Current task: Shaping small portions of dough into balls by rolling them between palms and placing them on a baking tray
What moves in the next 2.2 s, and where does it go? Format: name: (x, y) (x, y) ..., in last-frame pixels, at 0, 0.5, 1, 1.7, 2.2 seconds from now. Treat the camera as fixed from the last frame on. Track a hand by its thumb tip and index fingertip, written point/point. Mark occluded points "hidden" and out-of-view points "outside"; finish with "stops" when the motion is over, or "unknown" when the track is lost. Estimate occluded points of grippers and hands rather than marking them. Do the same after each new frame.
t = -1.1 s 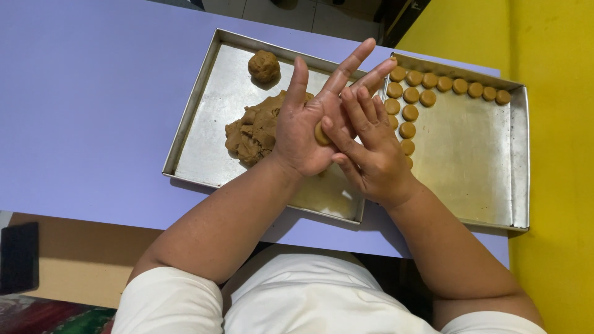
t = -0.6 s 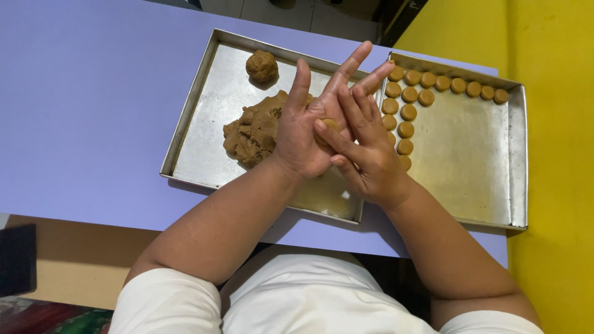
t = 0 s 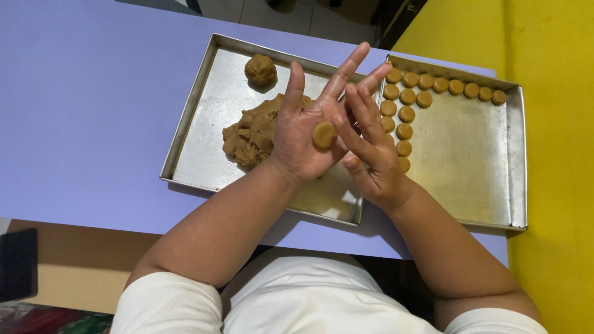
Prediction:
left hand: (296, 64)/(366, 49) (285, 62)/(359, 42) (287, 62)/(357, 43) (308, 67)/(378, 54) (319, 71)/(379, 70)
right hand: (346, 157)/(336, 119) (351, 154)/(342, 113) (323, 165)/(310, 136) (337, 153)/(335, 121) (341, 143)/(341, 133)

